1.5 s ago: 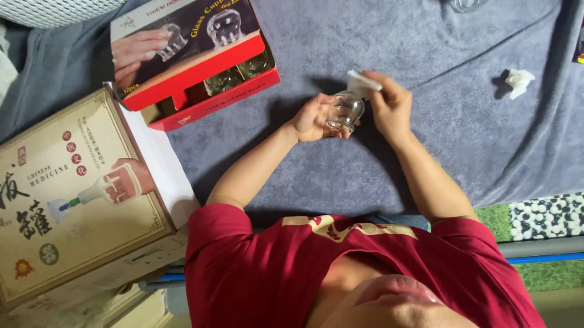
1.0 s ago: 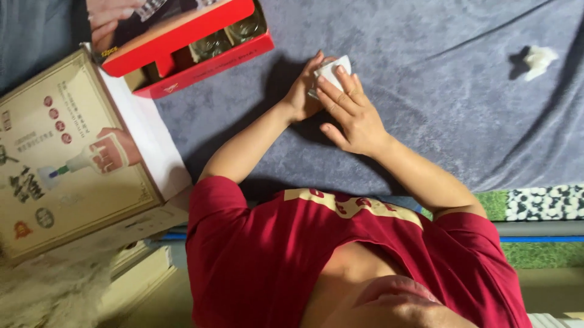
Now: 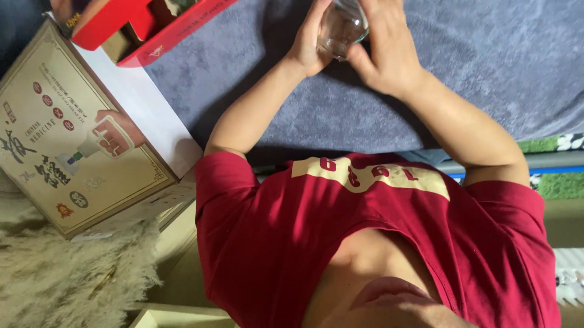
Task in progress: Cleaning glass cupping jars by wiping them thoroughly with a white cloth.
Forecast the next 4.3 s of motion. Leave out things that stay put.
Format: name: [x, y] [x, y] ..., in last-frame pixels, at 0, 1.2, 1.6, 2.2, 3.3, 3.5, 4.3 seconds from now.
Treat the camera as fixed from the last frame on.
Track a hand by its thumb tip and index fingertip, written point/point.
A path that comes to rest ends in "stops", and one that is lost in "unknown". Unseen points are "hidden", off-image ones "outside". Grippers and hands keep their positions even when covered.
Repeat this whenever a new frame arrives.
clear glass cupping jar: [342, 30] [341, 48] [338, 51] [338, 45] stops
folded white cloth: [350, 5] [356, 41] [346, 41] [352, 39] [359, 54] stops
left hand: outside/[356, 5] [342, 74]/[359, 28] [346, 71]/[361, 45] [344, 65]/[361, 39] [347, 68]/[364, 40] stops
right hand: [348, 48]/outside [337, 81]/[351, 26] [334, 71]/[336, 28] [329, 72]/[346, 20] [336, 74]/[359, 25] stops

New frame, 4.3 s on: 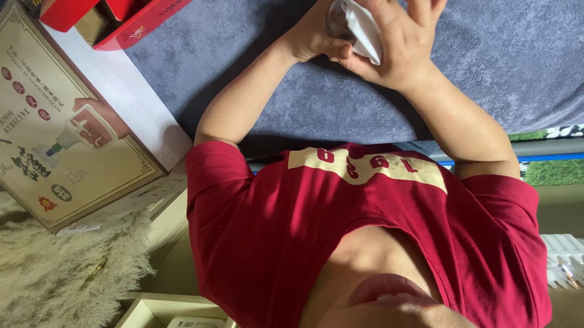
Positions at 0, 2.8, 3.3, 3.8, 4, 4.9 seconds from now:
clear glass cupping jar: [340, 20] [380, 23] [357, 12] [392, 19] [382, 18] [377, 11]
left hand: [351, 53]/[370, 21] outside/[394, 5] outside outside/[407, 22] outside/[401, 7] outside/[406, 13]
right hand: [340, 56]/outside [414, 19]/[406, 31] [384, 11]/[361, 0] outside/[425, 16] outside/[393, 9] outside/[395, 19]

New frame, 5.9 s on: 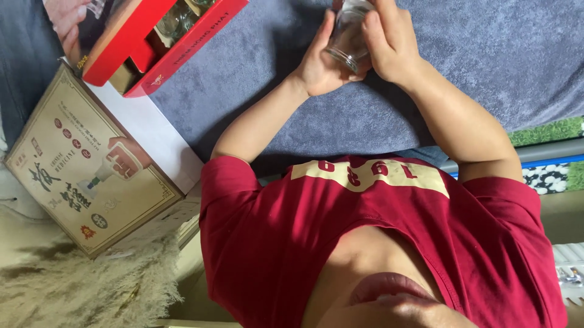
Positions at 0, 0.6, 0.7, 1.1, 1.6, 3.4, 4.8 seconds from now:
left hand: [330, 15]/[375, 35] [344, 15]/[368, 21] [343, 15]/[367, 21] [336, 13]/[368, 27] [345, 14]/[374, 24] [330, 12]/[374, 29] [337, 9]/[374, 14]
right hand: [370, 18]/[355, 3] [344, 67]/[326, 18] [337, 86]/[314, 30] [371, 19]/outside [370, 27]/outside [383, 5]/[378, 38] unknown

